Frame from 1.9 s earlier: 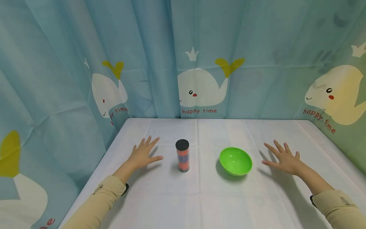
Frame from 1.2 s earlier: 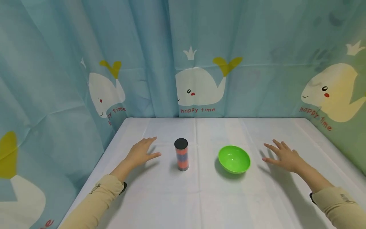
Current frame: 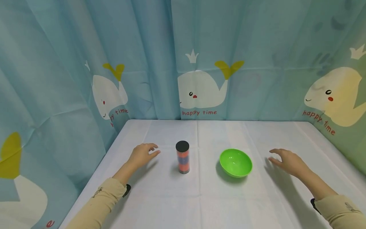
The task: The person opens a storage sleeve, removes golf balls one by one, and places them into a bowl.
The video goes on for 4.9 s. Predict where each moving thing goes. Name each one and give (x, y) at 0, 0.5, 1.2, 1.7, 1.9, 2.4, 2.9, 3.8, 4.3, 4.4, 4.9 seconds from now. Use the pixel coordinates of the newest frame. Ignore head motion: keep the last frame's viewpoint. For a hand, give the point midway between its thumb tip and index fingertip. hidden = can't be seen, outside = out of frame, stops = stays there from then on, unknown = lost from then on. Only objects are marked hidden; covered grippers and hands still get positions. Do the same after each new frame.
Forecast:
black round lid: (182, 146) (182, 146) (182, 146) (182, 146) (182, 146) (182, 146) (182, 146) (182, 146) (182, 146) (183, 146) (190, 147)
left hand: (158, 151) (160, 149) (165, 149) (168, 149) (169, 149) (174, 151) (179, 150) (186, 153) (187, 153) (187, 154) (193, 154)
right hand: (270, 157) (270, 155) (267, 149) (260, 146) (256, 144) (243, 144) (229, 149) (213, 149) (207, 148) (206, 148) (202, 147)

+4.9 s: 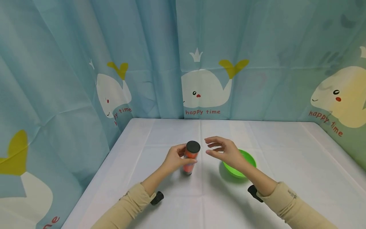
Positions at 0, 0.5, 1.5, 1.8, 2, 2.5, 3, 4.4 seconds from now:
black round lid: (193, 146) (199, 149) (206, 154) (206, 153) (207, 153) (206, 152) (207, 150) (211, 157)
orange golf ball: (192, 154) (194, 155) (199, 157) (199, 157) (200, 157) (199, 156) (199, 155) (193, 151)
left hand: (196, 154) (200, 156) (203, 159) (204, 160) (205, 160) (204, 160) (203, 157) (197, 153)
right hand: (205, 147) (203, 149) (201, 156) (203, 156) (203, 156) (203, 155) (205, 152) (209, 159)

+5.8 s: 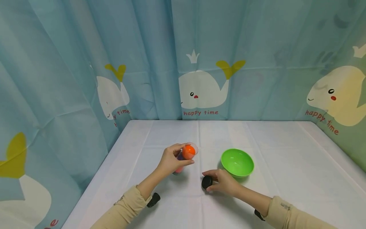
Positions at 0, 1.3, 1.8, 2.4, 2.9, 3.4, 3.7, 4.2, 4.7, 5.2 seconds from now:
clear plastic tube: (184, 158) (185, 157) (185, 156) (187, 154) (192, 150) (193, 146) (193, 144) (192, 143) (191, 141) (190, 139)
orange golf ball: (188, 152) (189, 152) (190, 151) (193, 149) (200, 148) (202, 145) (203, 143) (203, 144) (203, 144) (209, 145)
blue golf ball: (181, 157) (182, 156) (182, 154) (185, 153) (191, 150) (194, 145) (194, 144) (194, 143) (195, 142) (198, 141)
left hand: (192, 154) (192, 153) (193, 152) (196, 151) (203, 149) (203, 146) stops
right hand: (205, 183) (206, 185) (205, 173) (213, 153) (215, 146) (216, 142) (216, 141) (214, 141) stops

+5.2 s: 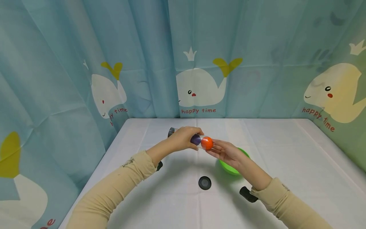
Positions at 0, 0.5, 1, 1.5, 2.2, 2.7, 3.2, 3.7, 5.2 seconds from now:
clear plastic tube: (188, 138) (187, 138) (187, 139) (184, 141) (182, 142) (181, 145) (181, 147) (181, 148) (181, 150)
orange golf ball: (207, 143) (209, 143) (210, 142) (212, 142) (218, 144) (225, 146) (228, 150) (229, 155) (228, 162)
blue golf ball: (196, 140) (197, 140) (188, 139) (186, 140) (182, 141) (181, 144) (181, 147) (181, 148) (181, 150)
left hand: (201, 144) (200, 142) (198, 142) (196, 143) (192, 144) (191, 147) (191, 149) (191, 150) (190, 152)
right hand: (211, 141) (211, 141) (211, 139) (214, 140) (220, 142) (225, 144) (228, 148) (227, 154) (227, 165)

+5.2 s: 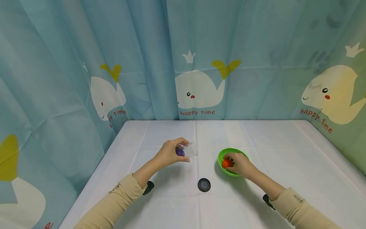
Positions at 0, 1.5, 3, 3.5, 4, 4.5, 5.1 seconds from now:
clear plastic tube: (180, 151) (181, 150) (186, 149) (189, 148) (190, 147) stops
blue golf ball: (180, 151) (181, 150) (185, 149) (190, 148) (192, 147) stops
left hand: (190, 153) (191, 151) (195, 150) (200, 150) stops
right hand: (226, 166) (226, 156) (219, 142) (212, 143) (212, 144) (209, 146) (208, 147)

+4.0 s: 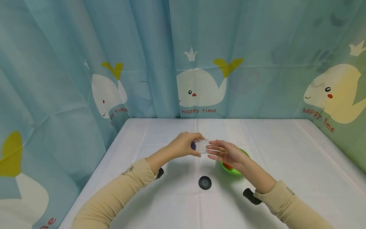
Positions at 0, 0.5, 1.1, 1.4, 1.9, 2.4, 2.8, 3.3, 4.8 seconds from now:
blue golf ball: (193, 146) (194, 146) (193, 145) (195, 143) (204, 146) (206, 146) (207, 145) (209, 144) (224, 147)
orange golf ball: hidden hidden hidden (177, 134) (195, 143) (195, 143) (191, 143) hidden hidden
left hand: (203, 149) (203, 149) (202, 148) (202, 146) (201, 146) (201, 146) (201, 146) (200, 144) (194, 147)
right hand: (213, 142) (210, 144) (209, 146) (209, 145) (208, 146) (208, 146) (210, 144) (211, 143) (226, 146)

